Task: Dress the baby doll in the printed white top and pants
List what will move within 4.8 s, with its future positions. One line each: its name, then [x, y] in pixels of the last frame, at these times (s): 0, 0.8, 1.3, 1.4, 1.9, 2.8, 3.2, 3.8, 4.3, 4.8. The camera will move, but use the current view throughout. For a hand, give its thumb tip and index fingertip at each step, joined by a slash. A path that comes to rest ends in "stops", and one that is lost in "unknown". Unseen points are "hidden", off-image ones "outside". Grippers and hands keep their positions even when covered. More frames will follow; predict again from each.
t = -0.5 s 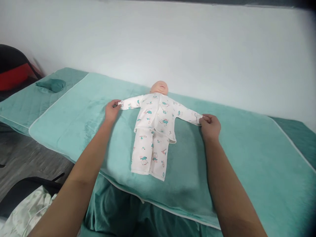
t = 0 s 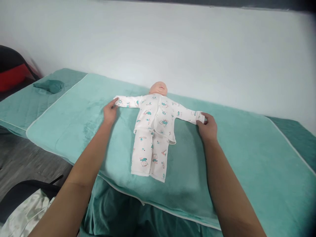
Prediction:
left hand: [118, 107]/[118, 99] [114, 111]/[115, 104] [116, 105]/[117, 103] [113, 104]/[114, 100] [113, 101]/[111, 96] [114, 114]/[114, 105] [135, 134]/[136, 128] [134, 132]/[134, 133] stops
right hand: [198, 122]/[201, 114] [198, 122]/[202, 115] [195, 121]/[199, 114] [195, 121]/[199, 114] [196, 121]/[199, 115] [190, 129]/[193, 120] [168, 148]/[170, 140] [172, 145]/[172, 139] [155, 130]/[150, 128] [159, 134]/[153, 133]

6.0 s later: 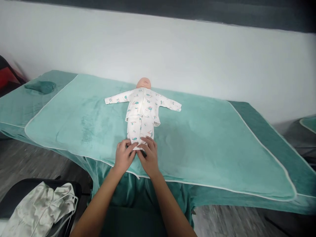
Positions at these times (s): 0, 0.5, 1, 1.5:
right hand: [140, 149]/[138, 147] [142, 153]/[139, 149] [144, 147]/[147, 141] [153, 152]/[150, 147]

